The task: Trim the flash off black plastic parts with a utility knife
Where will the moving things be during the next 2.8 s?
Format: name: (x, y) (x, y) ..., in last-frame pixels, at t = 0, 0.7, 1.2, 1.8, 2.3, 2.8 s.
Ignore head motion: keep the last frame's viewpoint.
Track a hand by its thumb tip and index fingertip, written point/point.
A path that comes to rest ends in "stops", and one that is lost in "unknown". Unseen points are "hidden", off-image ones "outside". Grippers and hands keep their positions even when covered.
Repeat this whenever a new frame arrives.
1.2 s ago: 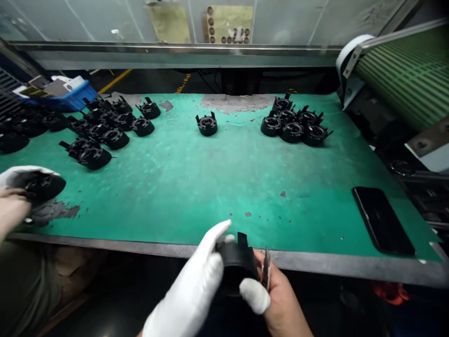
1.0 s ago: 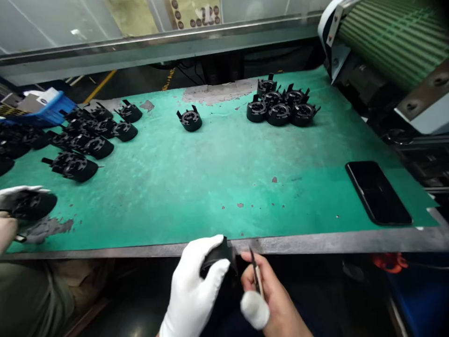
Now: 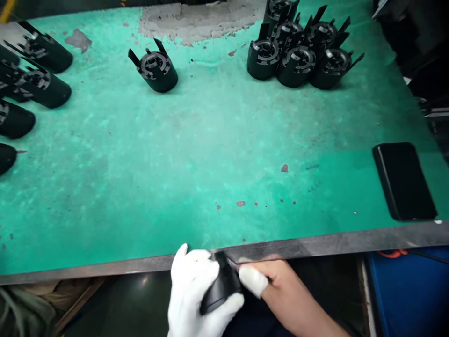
black round plastic part: (222, 284) (245, 295) (212, 282) (209, 283) stops
slim utility knife: (237, 266) (287, 295) (248, 277) (235, 272) (237, 270) (232, 267)
left hand: (231, 288)/(219, 271) outside/(177, 300) (220, 290)/(217, 273) (222, 277)/(221, 274) (225, 271)/(222, 276) (224, 274)/(223, 283)
right hand: (240, 271)/(240, 298) (259, 315)/(238, 292) (258, 280)/(238, 289) (242, 278)/(227, 285) (245, 271)/(240, 295) (242, 272)/(237, 291)

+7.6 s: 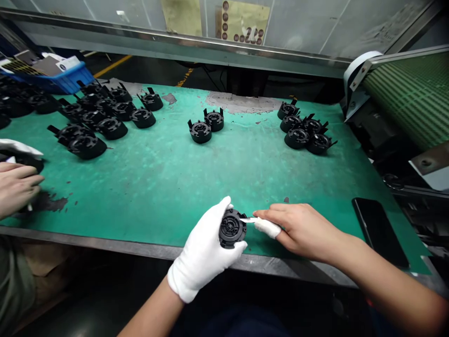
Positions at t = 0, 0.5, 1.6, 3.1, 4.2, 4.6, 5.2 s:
black round plastic part: (232, 228) (229, 222) (228, 219) (243, 225) (244, 226) (246, 226) (243, 223)
slim utility knife: (253, 220) (269, 197) (249, 190) (261, 230) (260, 231) (260, 230) (272, 222)
left hand: (238, 239)/(229, 200) (208, 223)/(214, 194) (235, 233)/(225, 191) (262, 245)/(242, 202) (264, 242)/(243, 203) (265, 244)/(243, 203) (260, 251)/(249, 202)
right hand: (269, 227)/(252, 219) (285, 205)/(270, 199) (270, 190)/(257, 185) (286, 245)/(263, 227) (289, 247)/(263, 227) (288, 249)/(264, 227) (288, 240)/(272, 230)

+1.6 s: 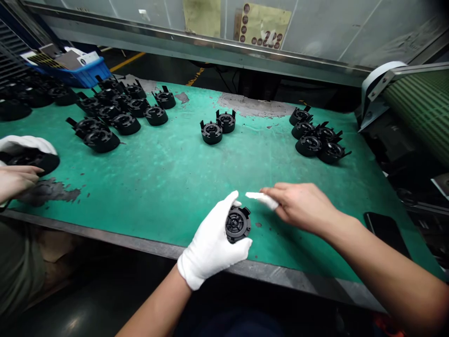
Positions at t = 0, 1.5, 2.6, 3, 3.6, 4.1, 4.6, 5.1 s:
black round plastic part: (237, 224) (252, 232) (253, 233) (255, 233) (252, 229) stops
slim utility knife: (258, 196) (269, 238) (268, 239) (268, 238) (281, 230) (260, 232) (261, 231) (268, 223)
left hand: (244, 239)/(236, 195) (272, 253)/(252, 208) (273, 250)/(253, 209) (275, 252)/(253, 209) (269, 260)/(259, 208) (268, 246)/(246, 199) stops
right hand: (281, 198)/(266, 191) (295, 255)/(272, 235) (298, 258)/(271, 234) (298, 260)/(273, 235) (298, 250)/(281, 239) (280, 242)/(262, 235) (282, 240)/(264, 231) (285, 239)/(271, 234)

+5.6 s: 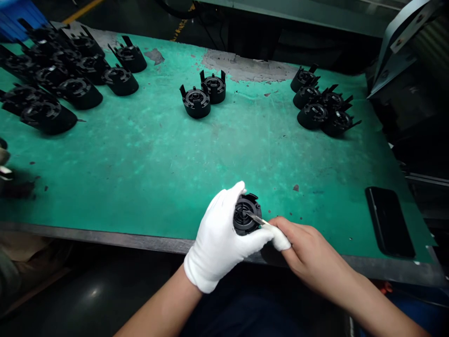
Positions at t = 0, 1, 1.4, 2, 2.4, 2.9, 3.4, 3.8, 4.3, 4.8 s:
slim utility knife: (260, 221) (258, 221) (260, 220) (262, 206) (264, 227) (260, 224) (258, 193) (261, 216) (266, 223) (260, 228)
left hand: (272, 230)/(241, 184) (270, 231)/(245, 186) (270, 233)/(245, 188) (269, 234)/(246, 188) (269, 233)/(245, 189) (269, 232)/(246, 189) (258, 269)/(222, 226) (260, 239)/(233, 194) (262, 240)/(237, 200) (263, 241)/(235, 206)
right hand: (278, 239)/(270, 242) (280, 236)/(270, 239) (290, 235)/(282, 240) (285, 210)/(271, 207) (293, 230)/(280, 234) (286, 243)/(269, 238) (275, 220)/(259, 199) (291, 230)/(263, 213) (294, 247)/(268, 224) (284, 258)/(254, 236)

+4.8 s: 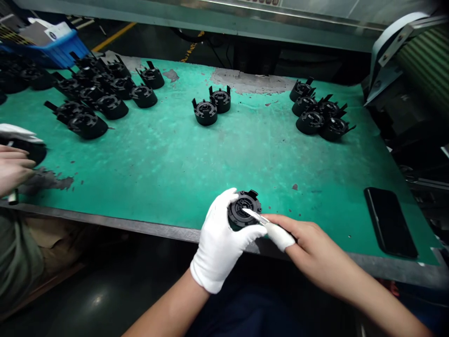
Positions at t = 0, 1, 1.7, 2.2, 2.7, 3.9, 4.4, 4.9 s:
black round plastic part: (244, 211) (245, 214) (246, 217) (246, 215) (246, 216) (243, 212) (246, 216) (252, 223)
slim utility knife: (258, 217) (259, 232) (264, 226) (259, 214) (260, 208) (264, 224) (269, 217) (268, 236)
left hand: (260, 228)/(237, 197) (261, 234)/(242, 194) (263, 231)/(243, 200) (259, 228)/(243, 201) (261, 226)/(245, 203) (248, 237)/(256, 193) (259, 240)/(252, 197) (268, 239)/(250, 202)
right hand: (279, 243)/(253, 223) (284, 248)/(261, 232) (280, 237)/(261, 224) (278, 226)/(266, 211) (281, 221)/(267, 209) (288, 228)/(268, 220) (291, 227)/(274, 217) (292, 256)/(268, 238)

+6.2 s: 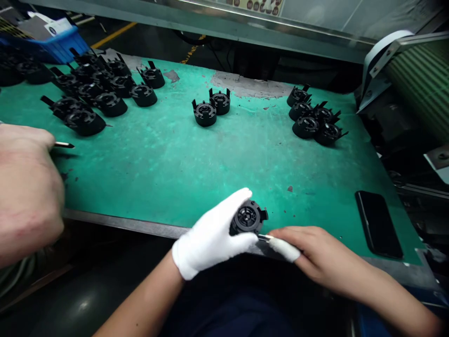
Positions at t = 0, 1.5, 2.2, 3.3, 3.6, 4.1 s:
black round plastic part: (248, 218) (247, 208) stops
slim utility knife: (265, 238) (260, 207) (266, 216) (260, 225) stops
left hand: (250, 228)/(245, 189) (256, 215)/(243, 189) (250, 223)/(245, 191) (247, 225)/(257, 191) (248, 225)/(257, 192) (248, 230)/(257, 194)
right hand: (294, 246)/(270, 240) (278, 218)/(265, 207) (285, 229)/(268, 221) (284, 237)/(261, 230) (281, 231)/(261, 226) (286, 230)/(271, 236)

